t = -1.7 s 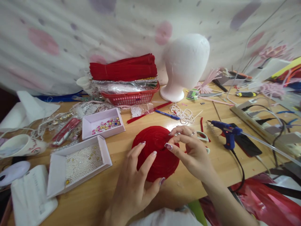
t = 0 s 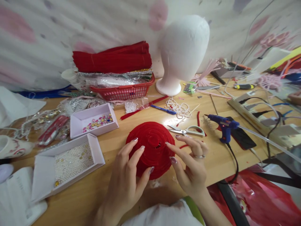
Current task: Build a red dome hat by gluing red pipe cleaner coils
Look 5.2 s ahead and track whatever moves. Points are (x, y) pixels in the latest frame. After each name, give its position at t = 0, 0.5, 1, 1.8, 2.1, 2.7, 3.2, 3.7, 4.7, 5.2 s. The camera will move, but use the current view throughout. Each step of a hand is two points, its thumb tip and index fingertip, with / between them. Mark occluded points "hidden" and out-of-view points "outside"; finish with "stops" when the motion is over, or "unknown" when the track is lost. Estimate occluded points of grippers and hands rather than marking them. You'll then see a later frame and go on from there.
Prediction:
long wooden stick: (189, 115) (189, 115) (189, 115) (189, 115) (189, 115) (189, 115) (189, 115) (189, 115) (199, 112) (202, 111)
left hand: (145, 163)/(143, 147) (144, 163)/(142, 147) (144, 164)/(145, 148) (146, 163)/(148, 147) (146, 163)/(148, 148) (147, 160)/(150, 147) (147, 160)/(149, 147) (146, 159)/(141, 144) (127, 177)/(129, 189) unknown
right hand: (174, 154)/(166, 145) (168, 152)/(161, 142) (174, 152)/(167, 141) (171, 145)/(165, 141) (169, 142)/(165, 141) (170, 142)/(165, 142) (169, 147)/(161, 140) (187, 142)/(188, 140) unknown

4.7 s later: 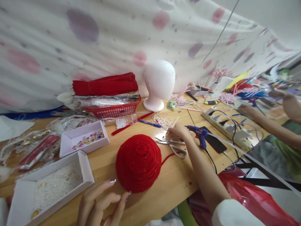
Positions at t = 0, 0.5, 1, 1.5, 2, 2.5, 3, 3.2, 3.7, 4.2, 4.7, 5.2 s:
long wooden stick: (177, 124) (181, 123) (164, 141) (180, 138) (188, 135) (178, 132) (177, 132) (177, 131) (181, 131) (181, 131) (188, 133) (187, 136)

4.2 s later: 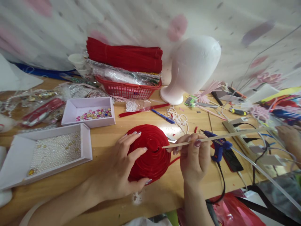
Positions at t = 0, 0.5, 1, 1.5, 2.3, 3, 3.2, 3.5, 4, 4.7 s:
long wooden stick: (212, 138) (223, 145) (221, 148) (219, 150) (219, 160) (224, 159) (228, 157) (230, 167) (229, 171) (227, 169)
left hand: (145, 171)/(147, 149) (145, 172)/(147, 150) (146, 173)/(151, 156) (147, 171)/(151, 154) (147, 171)/(150, 155) (146, 169)/(154, 152) stops
right hand: (195, 139)/(188, 144) (194, 143)/(188, 146) (192, 146)/(187, 147) (191, 149)/(186, 148) (193, 156)/(189, 154) (191, 154)/(186, 152) (191, 153)/(185, 152) (192, 157)/(180, 160) (192, 157)/(178, 162) (192, 159)/(178, 163)

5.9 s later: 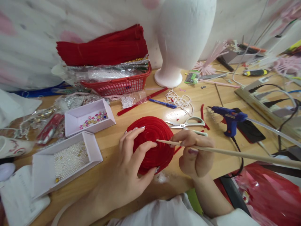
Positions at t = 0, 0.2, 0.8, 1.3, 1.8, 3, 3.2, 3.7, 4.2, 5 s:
long wooden stick: (228, 153) (226, 152) (226, 146) (227, 146) (227, 147) (219, 148) (218, 148) (219, 146) (220, 146) (215, 146)
left hand: (148, 161)/(154, 146) (148, 162)/(155, 146) (148, 161)/(155, 145) (143, 164)/(141, 143) (146, 161)/(145, 144) (147, 158)/(145, 142) stops
right hand: (190, 148)/(178, 151) (192, 147)/(180, 151) (192, 143)/(181, 147) (191, 144)/(182, 147) (190, 142)/(179, 148) (186, 148)/(178, 150) (184, 148)/(176, 149) (188, 145)/(181, 146) (192, 144)/(182, 147) (183, 148)/(176, 151)

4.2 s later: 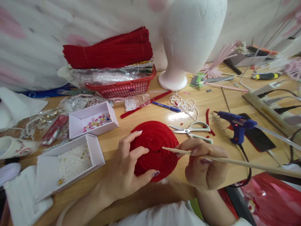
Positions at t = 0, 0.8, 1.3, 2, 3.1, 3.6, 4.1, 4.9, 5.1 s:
red pipe cleaner dome hat: (155, 151) (155, 151) (154, 151) (155, 151) (154, 160) (155, 154) (153, 152) stops
long wooden stick: (230, 161) (225, 160) (227, 161) (225, 161) (269, 162) (250, 156) (241, 154) (230, 150) (229, 152)
left hand: (151, 164)/(148, 149) (151, 165)/(146, 148) (139, 149)/(143, 148) (135, 141)/(138, 144) (141, 161)/(140, 168) (150, 164)/(156, 147) (147, 162)/(147, 154) (143, 160)/(146, 151) (143, 160)/(146, 151)
right hand: (199, 156)/(188, 157) (189, 159)/(181, 161) (191, 158)/(180, 160) (190, 159)/(179, 163) (201, 154)/(193, 153) (196, 152)/(189, 153) (201, 152)/(195, 152) (209, 152)/(197, 151) (203, 153)/(195, 151)

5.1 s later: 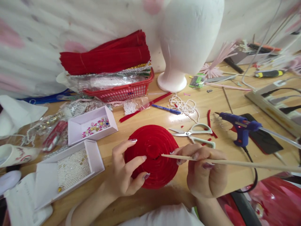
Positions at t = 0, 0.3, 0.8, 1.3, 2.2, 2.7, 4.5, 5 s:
long wooden stick: (230, 163) (231, 160) (234, 159) (255, 173) (251, 173) (248, 170) (231, 130) (187, 123)
left hand: (141, 168)/(144, 158) (141, 167)/(145, 159) (142, 167)/(142, 157) (155, 150)/(158, 151) (92, 125)/(79, 118) (139, 154)/(137, 134) (111, 137)/(106, 136) unknown
right hand: (204, 163)/(194, 160) (202, 161)/(195, 158) (201, 156)/(197, 154) (216, 164)/(211, 160) (191, 162)/(194, 162) (198, 163)/(193, 162) (220, 138)/(223, 132) (202, 160)/(188, 151)

